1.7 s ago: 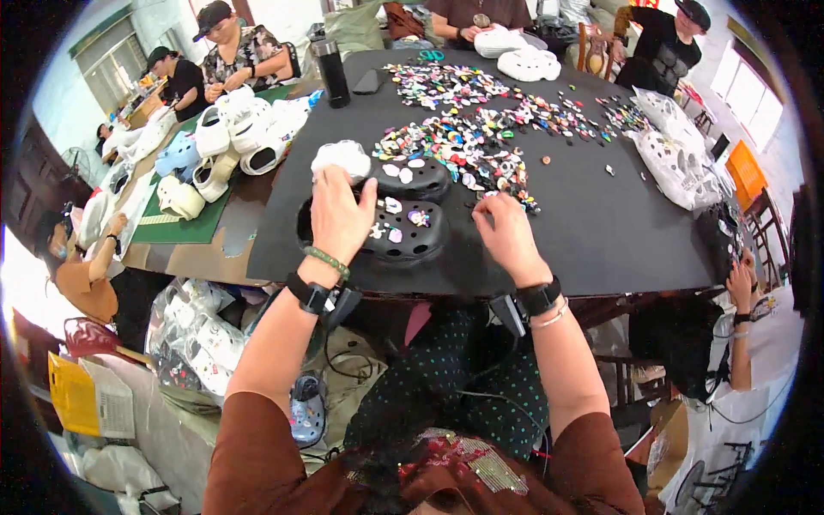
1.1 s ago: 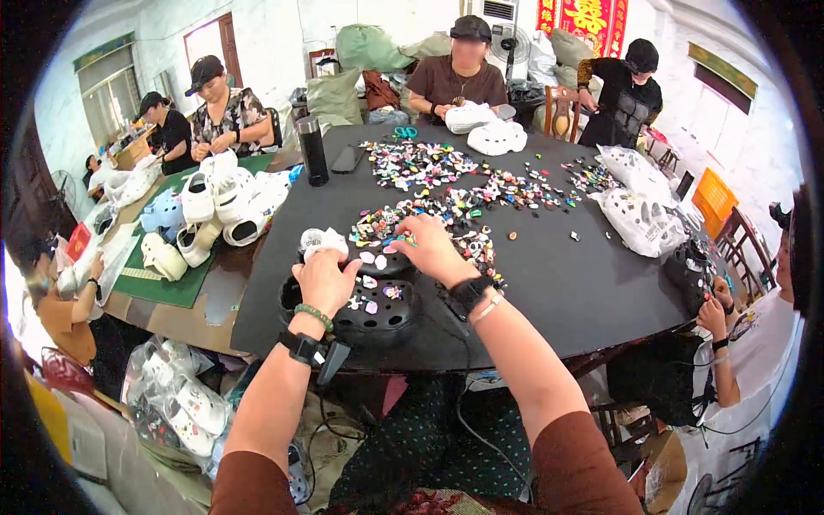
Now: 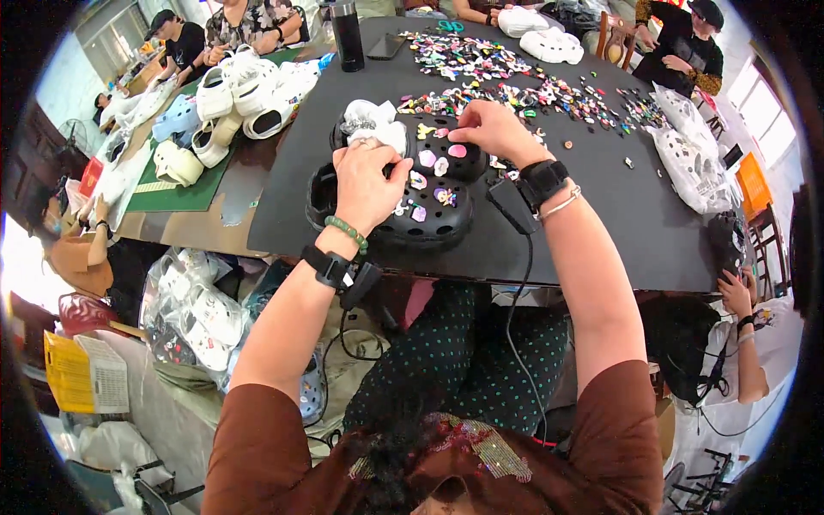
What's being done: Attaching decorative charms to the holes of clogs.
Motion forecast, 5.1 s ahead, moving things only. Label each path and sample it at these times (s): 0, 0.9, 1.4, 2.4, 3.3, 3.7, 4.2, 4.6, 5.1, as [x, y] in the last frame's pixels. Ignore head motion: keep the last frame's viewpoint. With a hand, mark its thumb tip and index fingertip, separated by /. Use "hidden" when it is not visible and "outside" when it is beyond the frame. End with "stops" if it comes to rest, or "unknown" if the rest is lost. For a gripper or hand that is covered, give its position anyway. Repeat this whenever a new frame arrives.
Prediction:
right hand: [451, 136]/[465, 126] [442, 167]/[437, 141] [439, 157]/[437, 149] [432, 138]/[435, 142] [432, 158]/[441, 143] [428, 170]/[434, 160] [427, 162]/[440, 155] [411, 152]/[437, 148] [433, 152]/[451, 153]

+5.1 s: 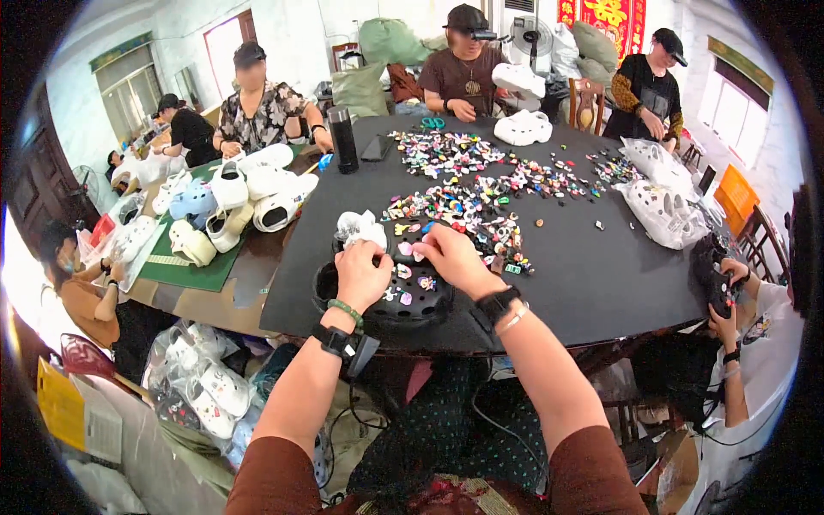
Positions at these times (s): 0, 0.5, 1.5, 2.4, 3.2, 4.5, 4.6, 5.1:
black clog with charms: [393, 294] [393, 294] [387, 294] [385, 291] [368, 272] [256, 143] [263, 147] [297, 159]
black clog with white stuffing: [397, 247] [397, 247] [404, 241] [396, 239] [327, 223] [204, 159] [211, 148] hidden
left hand: [385, 258]/[380, 257] [374, 254]/[374, 251] [346, 282]/[351, 241] [341, 272]/[346, 253] [318, 277]/[309, 263] [225, 147]/[223, 148] [232, 145]/[224, 142] [267, 157]/[264, 139]
right hand: [418, 247]/[434, 247] [458, 309]/[466, 302] [463, 310]/[468, 303] [465, 309]/[469, 301] [468, 310]/[472, 304] [482, 324]/[482, 317] stops

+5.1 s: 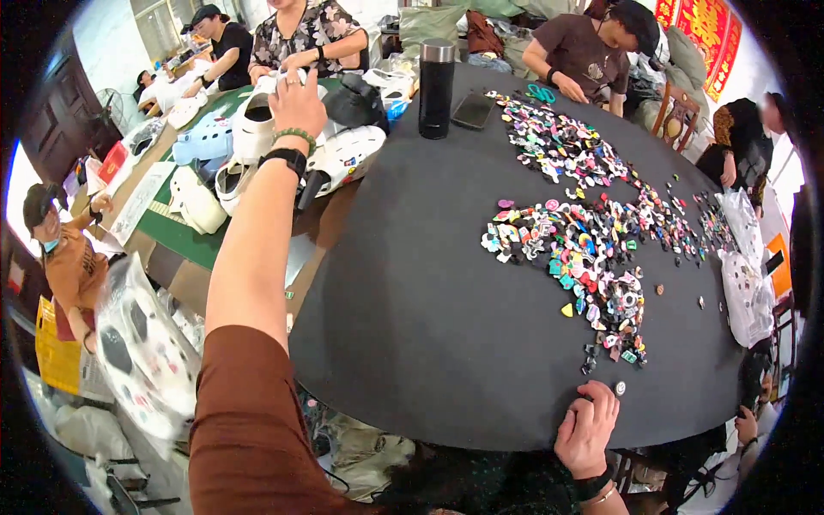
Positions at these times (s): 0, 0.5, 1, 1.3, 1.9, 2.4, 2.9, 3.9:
bagged white clogs with charms: [142, 350] [142, 350] [142, 350] [142, 350] [203, 395] [190, 407] [236, 311] [506, 385]
left hand: [311, 98]/[310, 72] [360, 212]/[359, 185] [158, 366]/[146, 353] [163, 412]/[152, 409] [209, 393]/[193, 403] [167, 401]/[171, 412] [166, 321]/[165, 328] [418, 395]/[410, 364]
right hand: [572, 414]/[578, 408] [569, 408]/[575, 399] [578, 381]/[581, 362] [575, 379]/[578, 359] [576, 385]/[580, 366] [565, 391]/[573, 372] [563, 395]/[571, 376] [562, 394]/[569, 381]

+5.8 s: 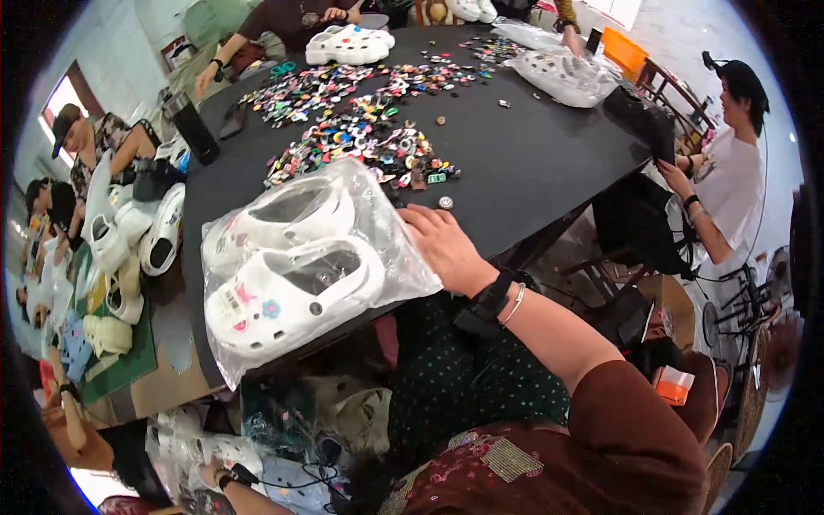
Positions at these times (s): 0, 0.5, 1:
bagged white clogs: [206, 457] [199, 469] [121, 433]
left hand: [179, 448]/[170, 457] [200, 482]/[200, 484] [113, 473]/[107, 470]
right hand: [420, 245]/[410, 224] [406, 249]/[398, 229] [399, 248]/[389, 228]

